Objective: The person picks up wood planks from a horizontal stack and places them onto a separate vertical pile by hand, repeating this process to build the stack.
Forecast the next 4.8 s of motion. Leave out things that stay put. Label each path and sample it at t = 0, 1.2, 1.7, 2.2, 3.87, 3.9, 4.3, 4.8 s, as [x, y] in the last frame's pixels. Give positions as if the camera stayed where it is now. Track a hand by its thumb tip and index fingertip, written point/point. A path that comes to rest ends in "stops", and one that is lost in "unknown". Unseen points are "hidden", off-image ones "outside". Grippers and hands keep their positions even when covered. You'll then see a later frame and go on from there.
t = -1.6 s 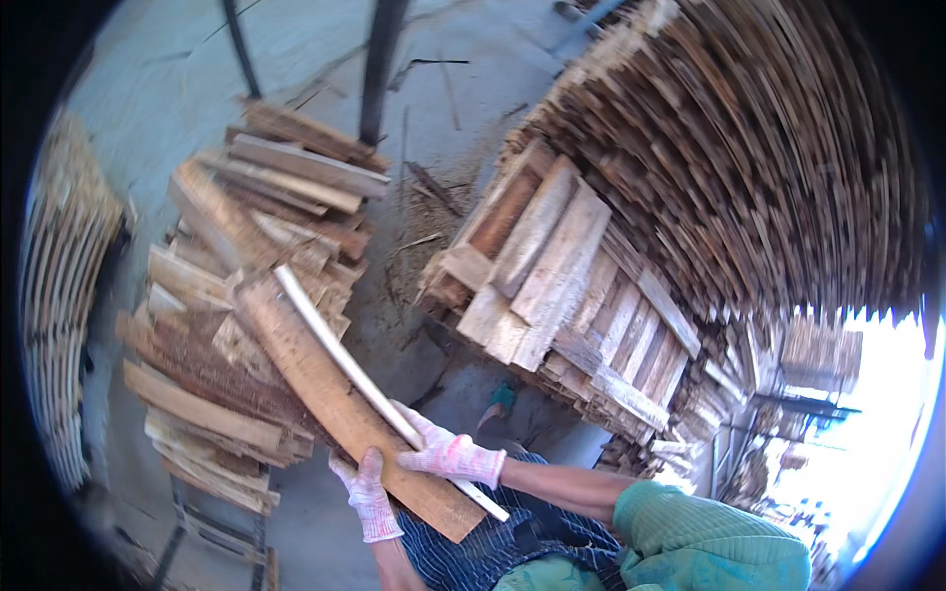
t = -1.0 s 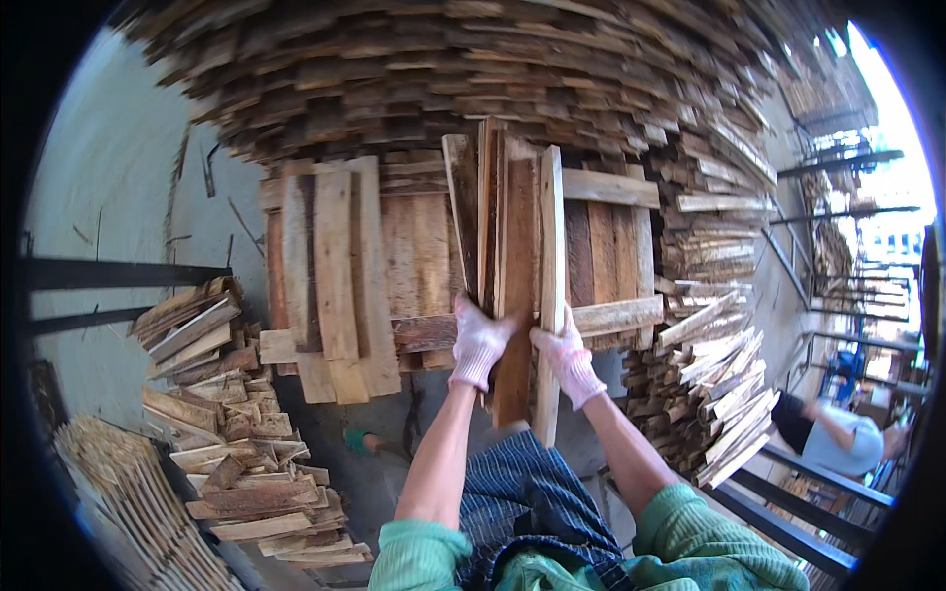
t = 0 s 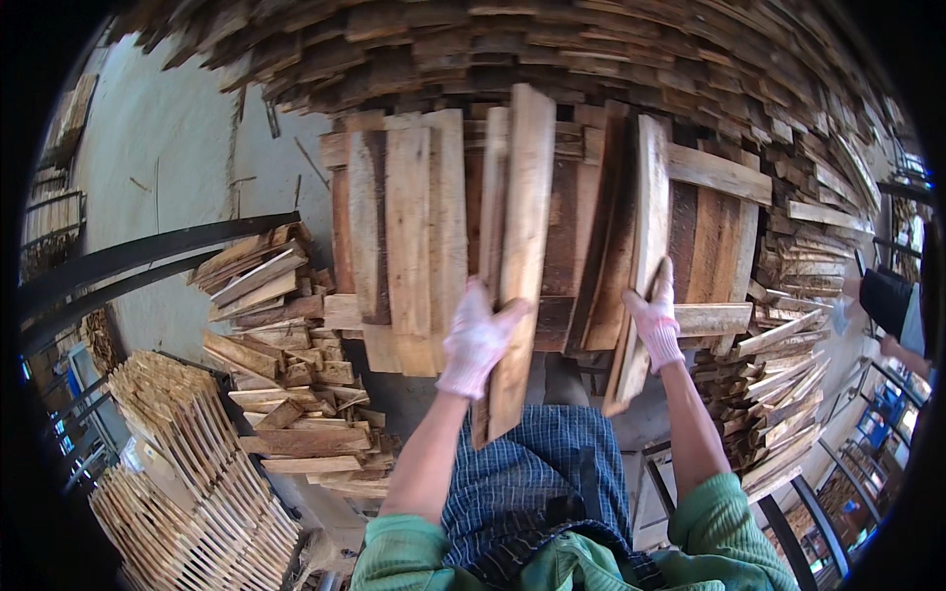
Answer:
bundle of mixed wooden planks: [520, 251] [480, 224] [626, 232] [549, 233] [427, 228] stops
bundle of tan and bark-covered planks: [307, 446] [307, 446] [307, 446] [307, 446] [307, 446] [307, 446] [303, 445] [303, 423]
left hand: [524, 303]/[486, 288] [345, 227]/[317, 220] [334, 224]/[321, 219] [341, 210]/[326, 224] [341, 454]/[352, 467] [340, 457]/[351, 469] [338, 448]/[351, 459] [326, 431]/[338, 452]
right hand: [622, 295]/[665, 259] [457, 296]/[495, 251] [595, 257]/[652, 229] [543, 272]/[591, 233] [313, 417]/[302, 408] [302, 413]/[291, 404] [302, 406]/[276, 388] [335, 408]/[337, 383]

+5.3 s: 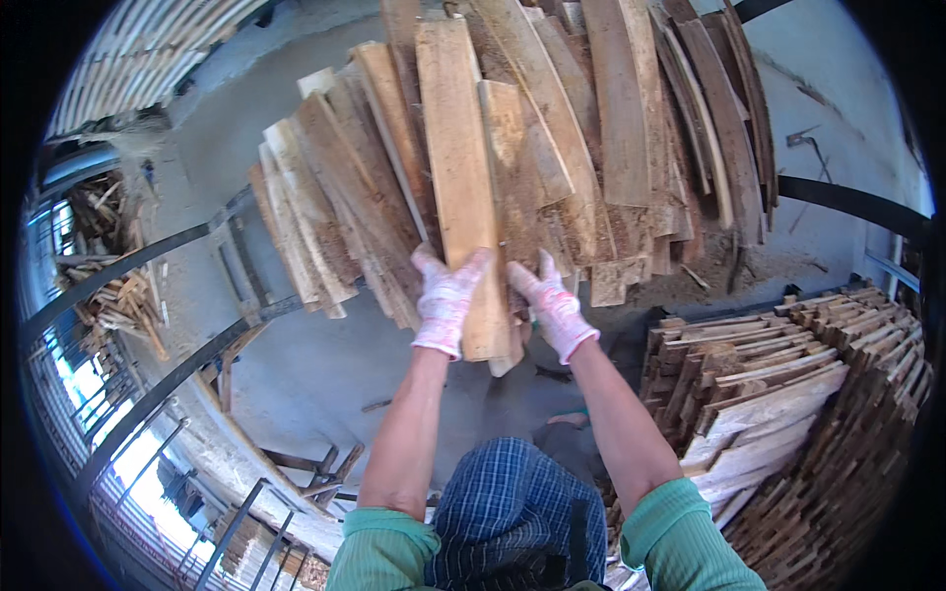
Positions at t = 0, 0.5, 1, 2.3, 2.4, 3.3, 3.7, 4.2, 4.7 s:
bundle of tan and bark-covered planks: [470, 192] [531, 376] [570, 392] [690, 516] [691, 521] [748, 455] [759, 434] [771, 421] [755, 419]
left hand: [486, 253]/[429, 249] [508, 433]/[477, 395] [490, 471]/[469, 413] [692, 518]/[698, 488] [692, 522]/[691, 507] [727, 462]/[751, 453] [725, 453]/[764, 437] [732, 445]/[769, 429] [732, 436]/[766, 419]
right hand: [513, 266]/[533, 248] [600, 421]/[561, 412] [639, 470]/[601, 416] [643, 560]/[653, 562] [643, 564]/[652, 566] [710, 482]/[720, 482] [694, 513]/[710, 511] [658, 528]/[669, 537] [673, 549]/[689, 556]

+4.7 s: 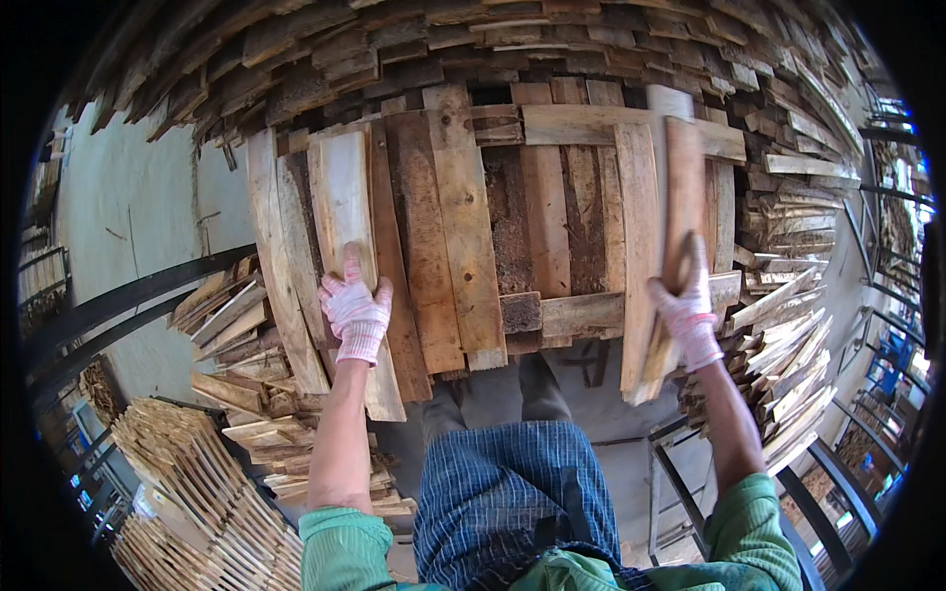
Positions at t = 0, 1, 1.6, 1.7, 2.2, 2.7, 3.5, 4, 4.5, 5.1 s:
bundle of tan and bark-covered planks: [355, 259] [366, 244] [398, 439] [418, 437] [423, 384] [407, 389] [384, 326] stops
left hand: [383, 282]/[345, 247] [397, 270]/[355, 240] [411, 449]/[412, 432] [425, 443]/[433, 430] [446, 386]/[452, 377] [443, 378]/[451, 374] [394, 426]/[395, 410] [374, 462]/[365, 443] [372, 491]/[379, 491] [358, 520]/[343, 506]
right hand: [654, 280]/[695, 229] [625, 264]/[657, 209] [366, 179]/[325, 156] [376, 176]/[334, 153] [370, 167]/[328, 142] [416, 149]/[367, 118] [466, 347]/[422, 323] [419, 412]/[422, 398] [495, 467]/[496, 455] [452, 470]/[453, 461]

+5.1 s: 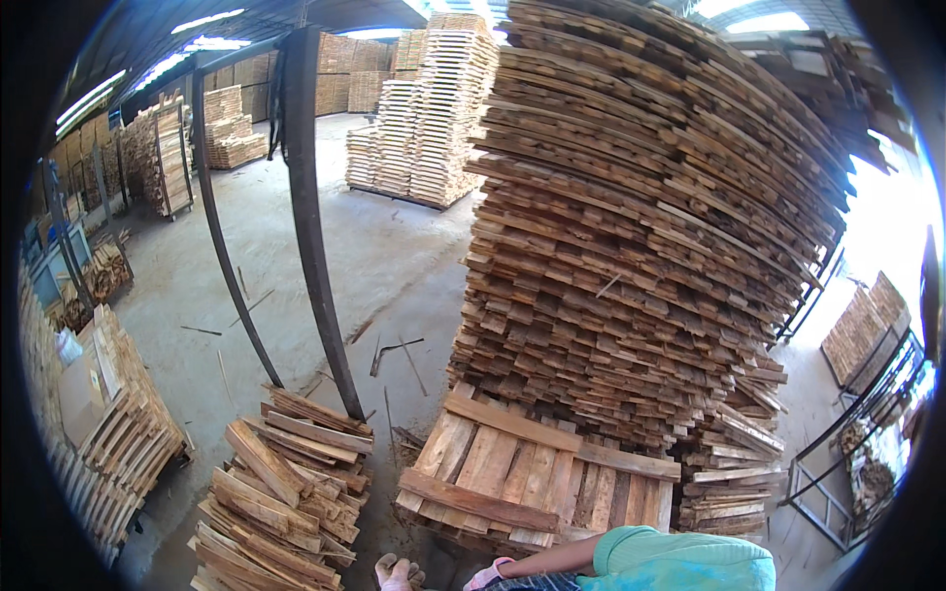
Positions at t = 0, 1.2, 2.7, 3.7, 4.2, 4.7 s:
bundle of golden-brown planks: [266, 461] [266, 461] [266, 461] [266, 461] [270, 466] [267, 522]
left hand: [407, 563]/[393, 555] [319, 556]/[316, 553] [322, 580]/[320, 581] [303, 569]/[291, 590] [303, 561]/[281, 581] [315, 552]/[296, 565]
right hand: [464, 589]/[460, 590] outside [422, 579]/[424, 589] [345, 547]/[344, 545] [282, 484]/[279, 460] [291, 527]/[278, 502]

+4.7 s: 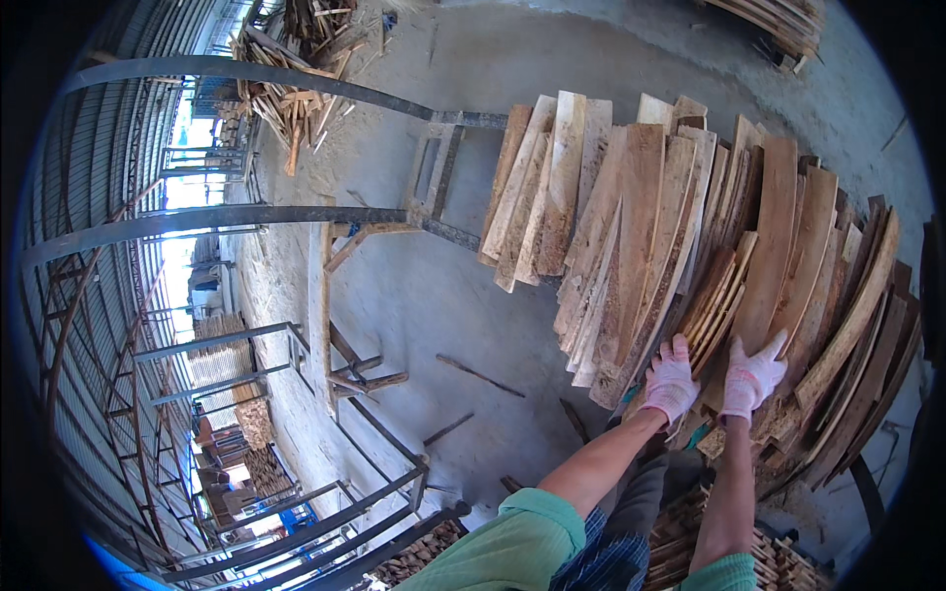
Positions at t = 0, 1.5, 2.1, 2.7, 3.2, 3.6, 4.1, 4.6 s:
bundle of golden-brown planks: [746, 288] [720, 281] [665, 453] [734, 540] outside outside outside outside
left hand: [690, 380]/[669, 333] [702, 295]/[677, 282] [650, 467]/[630, 437] [660, 563]/[682, 495] outside outside outside outside
right hand: [738, 339]/[782, 323] [708, 365]/[724, 365] [684, 491]/[674, 459] [687, 587]/[726, 543] outside outside outside outside

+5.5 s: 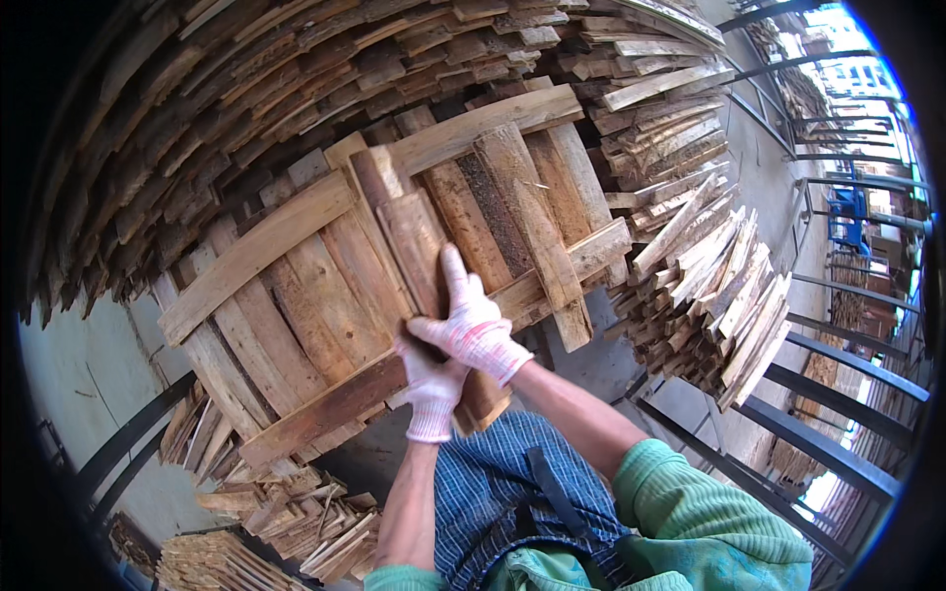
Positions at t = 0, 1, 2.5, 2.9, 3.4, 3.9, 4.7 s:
bundle of golden-brown planks: [423, 278] [502, 222] hidden hidden hidden hidden hidden
bundle of rough speckled planks: [261, 548] [261, 548] [261, 548] [261, 548] [241, 532] [247, 530] [286, 581]
left hand: [472, 345]/[405, 314] [356, 340]/[313, 336] [358, 520]/[363, 515] [291, 508]/[303, 510] [273, 505]/[300, 518] [281, 499]/[304, 507] [337, 548]/[340, 529]
right hand: [413, 326]/[452, 248] [532, 198]/[567, 164] [334, 525]/[322, 510] [248, 477]/[235, 451] [267, 501]/[245, 471] [253, 498]/[249, 464] [305, 546]/[297, 515]

